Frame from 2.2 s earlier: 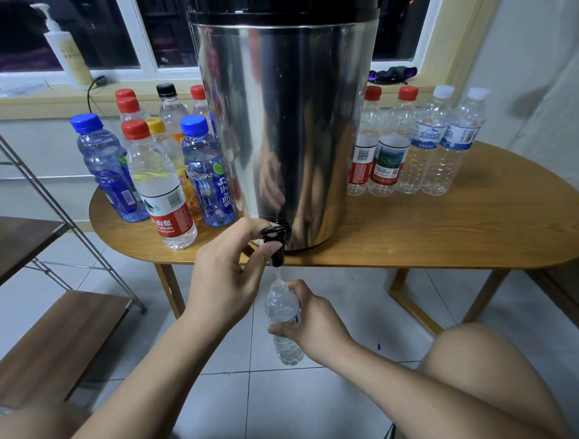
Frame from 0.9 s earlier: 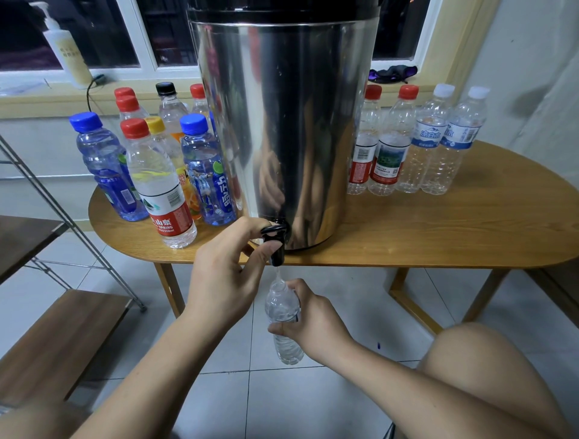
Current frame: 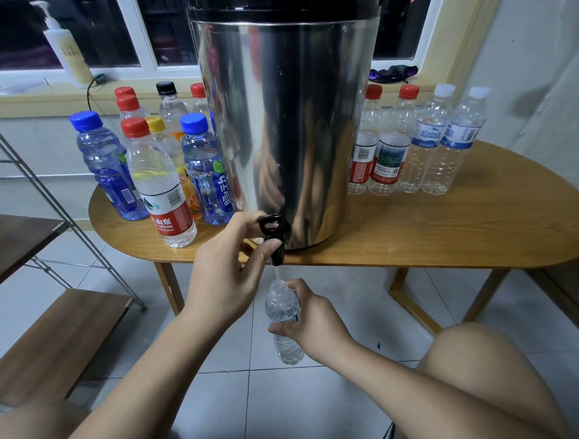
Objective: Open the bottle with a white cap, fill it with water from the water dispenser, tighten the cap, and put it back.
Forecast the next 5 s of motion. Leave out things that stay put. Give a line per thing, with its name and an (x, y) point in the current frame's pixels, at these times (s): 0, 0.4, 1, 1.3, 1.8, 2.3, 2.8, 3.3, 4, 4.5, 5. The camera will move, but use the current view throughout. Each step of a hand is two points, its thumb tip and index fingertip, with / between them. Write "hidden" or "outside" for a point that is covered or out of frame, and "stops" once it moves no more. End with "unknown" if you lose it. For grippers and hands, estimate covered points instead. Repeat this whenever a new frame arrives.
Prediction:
clear water bottle with blue label: (285, 321) (286, 320) (285, 320) (285, 322) (280, 337) (281, 337) (284, 335) (285, 335) (299, 315) (222, 248) (194, 200)
white bottle cap: hidden hidden (227, 249) (243, 265) (269, 299) (269, 303) (269, 306) (271, 302) (307, 270) (204, 193) (177, 141)
left hand: (272, 242)/(270, 223) (245, 228)/(245, 214) (232, 250)/(234, 238) (252, 265)/(249, 253) (285, 308)/(270, 295) (288, 317)/(279, 293) (281, 316)/(281, 299) (278, 305)/(275, 295) (304, 336)/(292, 308) (237, 271)/(218, 230) (217, 232)/(179, 204)
right hand: (268, 327)/(285, 287) (267, 326)/(284, 285) (268, 328)/(284, 288) (266, 331)/(284, 285) (262, 346)/(278, 307) (262, 346)/(275, 299) (265, 348)/(277, 305) (267, 342)/(279, 299) (287, 324)/(304, 275) (285, 307)/(294, 277) (280, 315)/(284, 296)

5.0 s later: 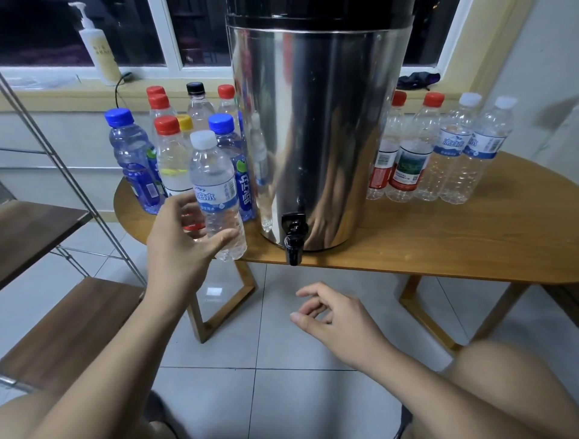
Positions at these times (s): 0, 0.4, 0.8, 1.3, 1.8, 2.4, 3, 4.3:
clear water bottle with blue label: (218, 197) (218, 185) (228, 175) stops
white bottle cap: (204, 139) (205, 130) (217, 122) stops
clear water bottle with blue label: (479, 150) (479, 150) (479, 150) (479, 150) (479, 150) (483, 157) (382, 235) (303, 334)
white bottle cap: (506, 102) (506, 102) (506, 102) (506, 102) (506, 102) (509, 103) (405, 166) (280, 290)
red-capped bottle with red and white label: (178, 177) (182, 178) (197, 167) stops
left hand: (237, 230)/(203, 200) (227, 221)/(205, 220) (232, 209)/(214, 207) (242, 240)/(234, 235) (276, 258)/(271, 258) (276, 259)/(272, 258) (275, 263)/(271, 260) (284, 301)/(284, 286)
right hand: (295, 315)/(299, 296) (295, 320)/(298, 306) (297, 311)/(301, 300) (350, 257)/(352, 254) (455, 179)/(489, 171) (453, 177)/(478, 170) (346, 272)/(362, 244) (288, 337)/(298, 305)

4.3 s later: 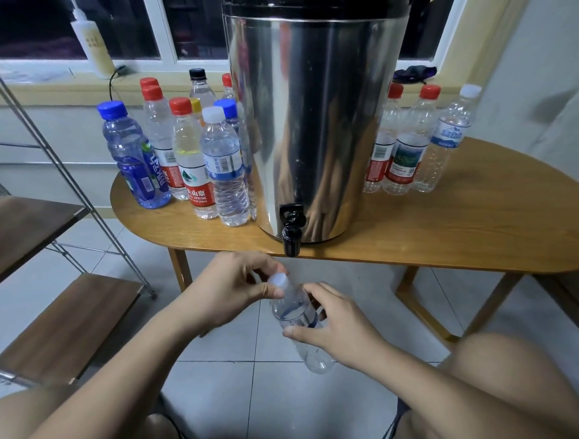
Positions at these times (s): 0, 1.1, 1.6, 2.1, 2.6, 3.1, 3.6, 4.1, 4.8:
clear water bottle with blue label: (301, 323) (304, 309) (305, 307) (301, 305) (299, 306) (296, 307) stops
white bottle cap: (279, 281) (244, 238) (245, 243) hidden hidden hidden hidden hidden hidden
left hand: (283, 292)/(282, 277) (255, 244)/(245, 237) (251, 223)/(245, 211) (292, 230)/(295, 202) (288, 233)/(289, 222) stops
right hand: (286, 327)/(296, 296) (290, 317)/(304, 287) (291, 312)/(305, 286) (288, 310)/(302, 285) (287, 310)/(300, 286) (284, 311)/(298, 288) stops

